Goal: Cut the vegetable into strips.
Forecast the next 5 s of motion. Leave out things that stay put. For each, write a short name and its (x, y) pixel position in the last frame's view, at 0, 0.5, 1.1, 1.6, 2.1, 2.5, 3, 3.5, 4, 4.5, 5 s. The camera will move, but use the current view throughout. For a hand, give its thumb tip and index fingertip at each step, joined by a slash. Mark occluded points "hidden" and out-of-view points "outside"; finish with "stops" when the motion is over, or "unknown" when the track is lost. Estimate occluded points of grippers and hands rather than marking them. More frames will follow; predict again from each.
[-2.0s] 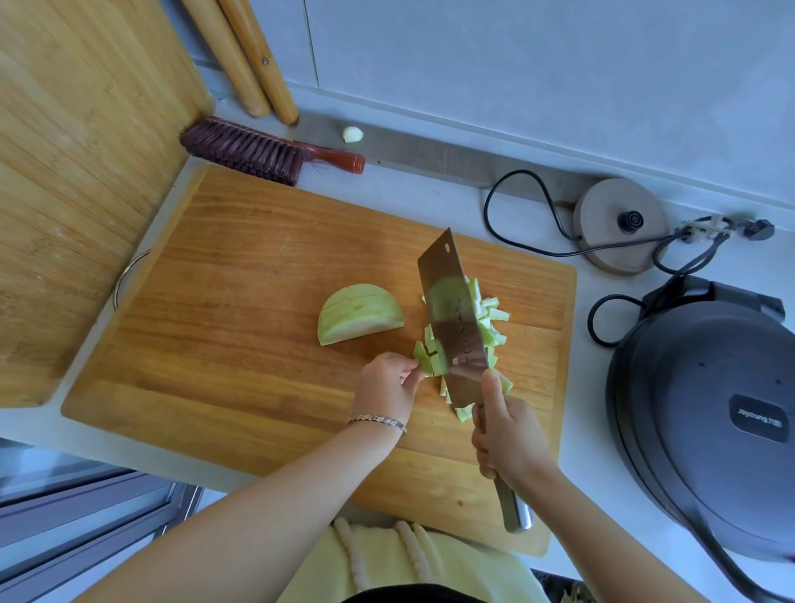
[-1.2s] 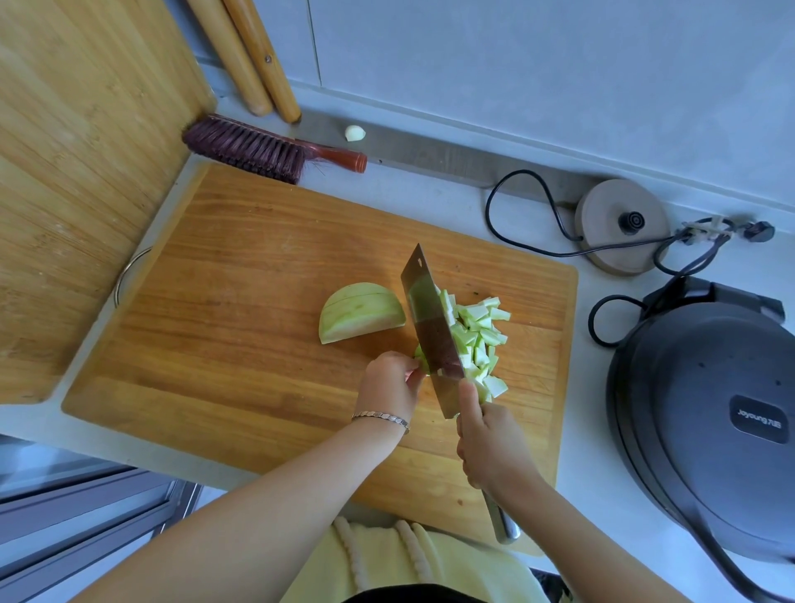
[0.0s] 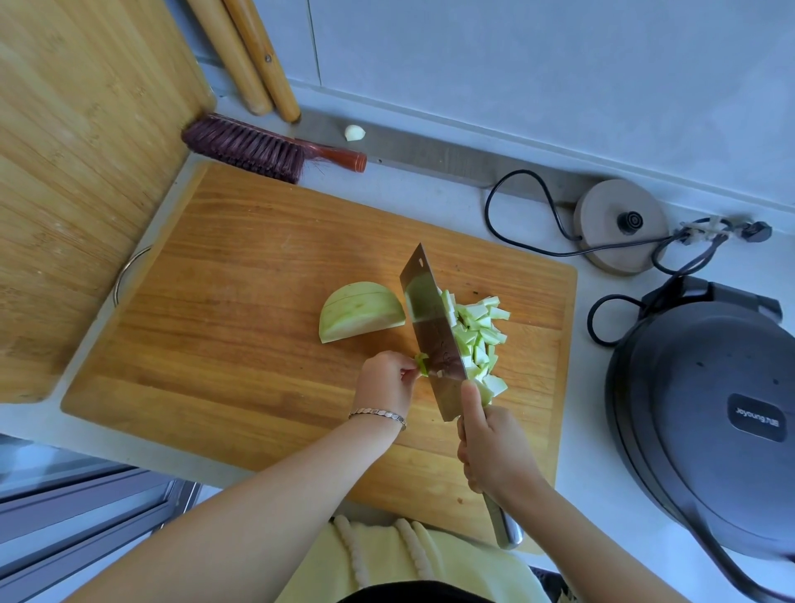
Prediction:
steel cleaver: (439, 351) (432, 335) (495, 330) (492, 367) (502, 387) (488, 393) (494, 396) (556, 316) (547, 308) (555, 297) (523, 305)
green squash wedge: (360, 311) (360, 311) (360, 311) (360, 311) (360, 311) (360, 311) (360, 311) (360, 311) (360, 311) (360, 311) (382, 309)
left hand: (418, 362)/(422, 367) (415, 360)/(417, 361) (446, 330)/(463, 307) (484, 346)/(494, 305) (518, 309)/(501, 265) (511, 341)/(515, 305) (517, 327)/(523, 289) (462, 261)/(504, 201) (451, 405)/(478, 331) (467, 337)/(465, 332) (370, 324)/(381, 274)
right hand: (461, 380)/(471, 438) (449, 368)/(453, 418) (511, 358)/(551, 402) (507, 396)/(540, 387) (562, 403)/(605, 419) (546, 396)/(575, 415) (557, 405)/(588, 417) (586, 339)/(589, 402) (578, 329)/(562, 392) (587, 323)/(575, 386) (553, 327)/(548, 392)

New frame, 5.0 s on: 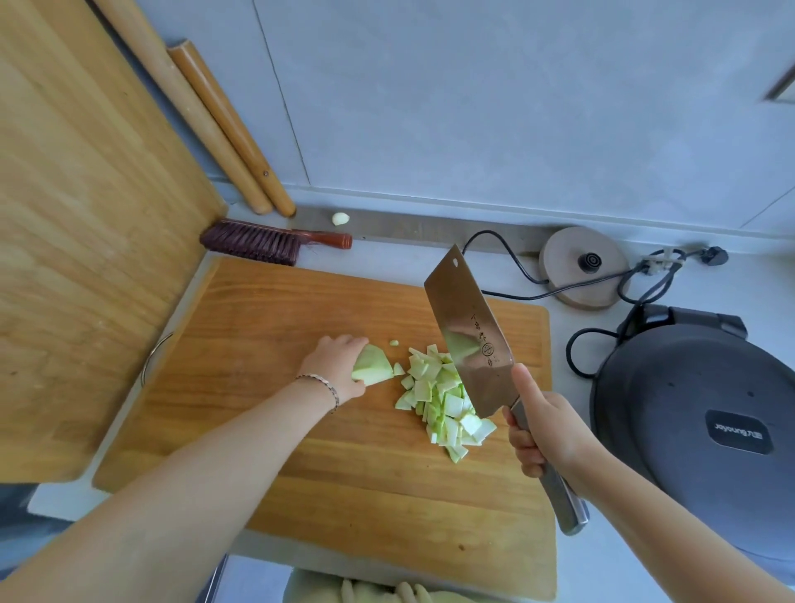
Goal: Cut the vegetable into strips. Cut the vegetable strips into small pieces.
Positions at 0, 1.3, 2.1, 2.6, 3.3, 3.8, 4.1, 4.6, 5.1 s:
steel cleaver: (478, 346) (304, 362) (324, 380) (319, 378) (321, 379) (325, 379) (343, 405) (359, 366) (405, 351)
green squash wedge: (369, 364) (313, 391) (312, 395) (314, 393) (324, 396) (324, 396) (324, 396) (324, 396) (347, 402)
left hand: (361, 379)/(368, 334) (315, 389)/(304, 389) (317, 388)/(305, 390) (316, 403)/(305, 393) (214, 417)/(227, 383) (312, 412)/(325, 400) (351, 384)/(337, 390) (340, 297)/(348, 266) (330, 419)/(370, 373)
right hand: (506, 362)/(511, 421) (328, 375)/(369, 418) (345, 390)/(380, 435) (346, 408)/(372, 443) (347, 403)/(373, 440) (352, 402)/(379, 440) (350, 405)/(382, 439) (374, 365)/(392, 415) (430, 371)/(440, 423)

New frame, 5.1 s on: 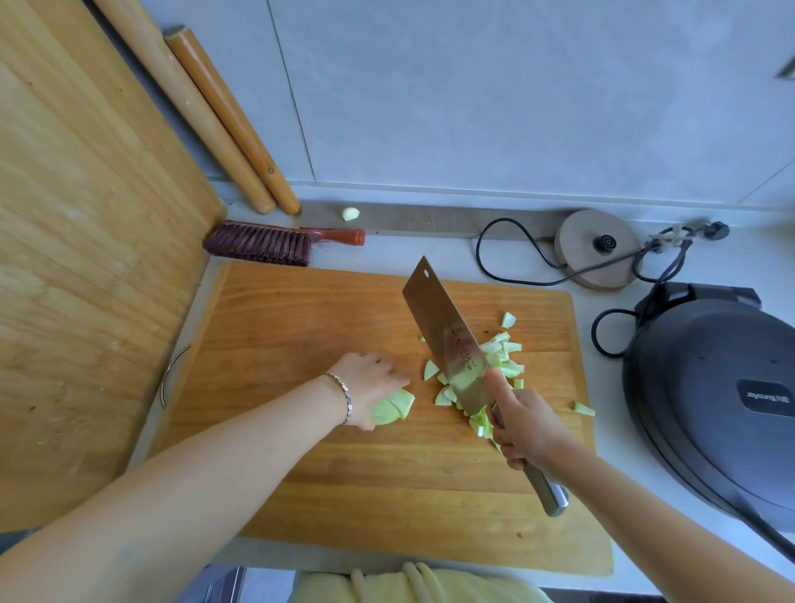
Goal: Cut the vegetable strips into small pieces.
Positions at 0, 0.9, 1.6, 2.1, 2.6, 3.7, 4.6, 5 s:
steel cleaver: (456, 349) (415, 373) (421, 356) (419, 361) (405, 362) (410, 361) stops
green squash wedge: (390, 404) (376, 397) (388, 388) (394, 387) (399, 384) (395, 383) stops
left hand: (374, 423)/(408, 372) (395, 431)/(363, 364) (396, 396)/(374, 362) (405, 416)/(390, 385) (399, 428)/(388, 395) (396, 395)/(387, 367) stops
right hand: (483, 367)/(502, 419) (440, 387)/(459, 433) (449, 377)/(472, 420) (445, 375)/(474, 424) (431, 384)/(462, 432) (436, 380)/(461, 427) (439, 371)/(464, 419) (437, 372)/(461, 422)

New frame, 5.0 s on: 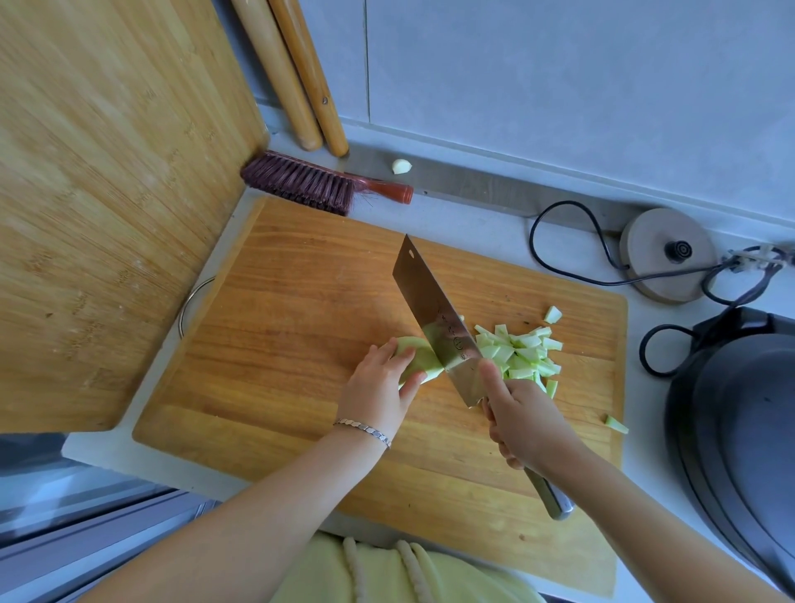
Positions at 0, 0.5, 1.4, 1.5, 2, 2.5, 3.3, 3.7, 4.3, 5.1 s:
steel cleaver: (448, 336) (442, 344) (445, 357) (437, 353) (456, 341) (448, 348) (455, 333) (444, 350) (448, 344) (439, 337)
right hand: (476, 358)/(494, 417) (464, 368)/(479, 420) (472, 381)/(486, 434) (461, 378)/(475, 428) (486, 366)/(501, 423) (480, 371)/(498, 430) (488, 356)/(500, 416) (476, 372)/(495, 430) (476, 366)/(491, 421) (473, 361)/(490, 422)

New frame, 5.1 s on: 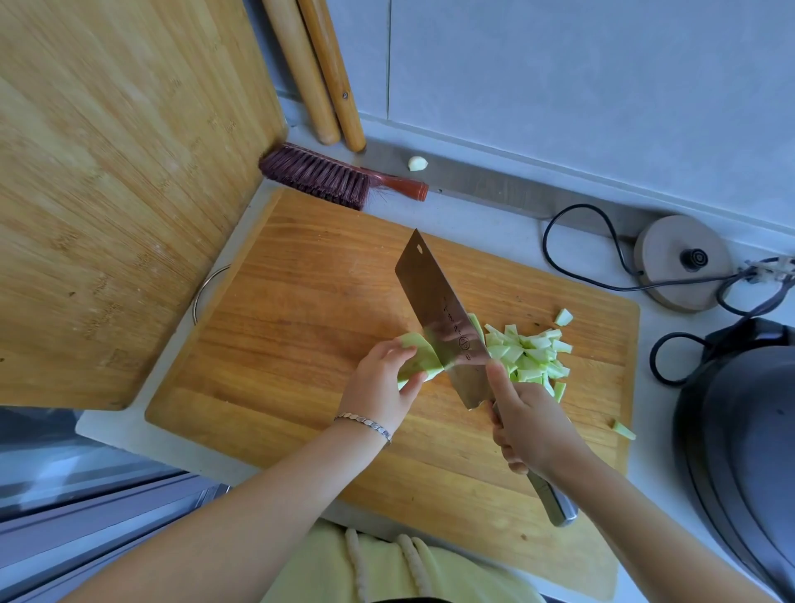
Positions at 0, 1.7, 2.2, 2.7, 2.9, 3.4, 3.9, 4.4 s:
steel cleaver: (451, 333) (448, 353) (447, 341) (445, 327) (441, 333) (449, 339) (453, 342) (449, 359)
right hand: (484, 358)/(498, 419) (473, 379)/(490, 436) unknown

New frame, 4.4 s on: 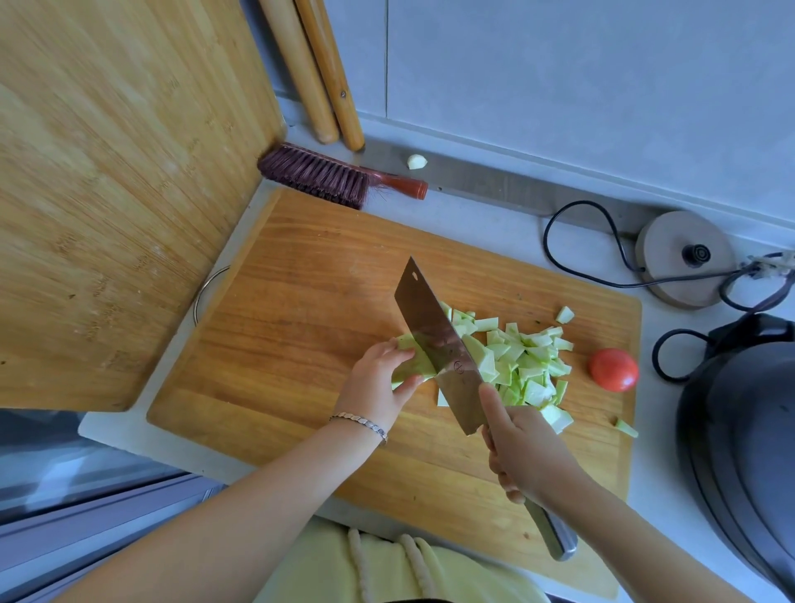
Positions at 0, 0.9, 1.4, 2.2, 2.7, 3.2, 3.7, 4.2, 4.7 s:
steel cleaver: (450, 358) (450, 335) (450, 358) (452, 329) (442, 357) (433, 349) (442, 336) (431, 359) (450, 337)
left hand: (420, 369)/(414, 343) (419, 369)/(401, 337) (418, 370)/(402, 340) (416, 368)/(403, 339) (415, 368)/(402, 339) (415, 372)/(402, 340) (411, 370)/(402, 345) (411, 370)/(404, 346) (407, 371)/(396, 344)
right hand: (478, 383)/(498, 440) (484, 357)/(499, 420) (481, 382)/(504, 439) (483, 350)/(499, 413) (474, 378)/(493, 439) (459, 373)/(471, 425) (472, 357)/(491, 419) (456, 383)/(471, 435) (481, 361)/(491, 421)

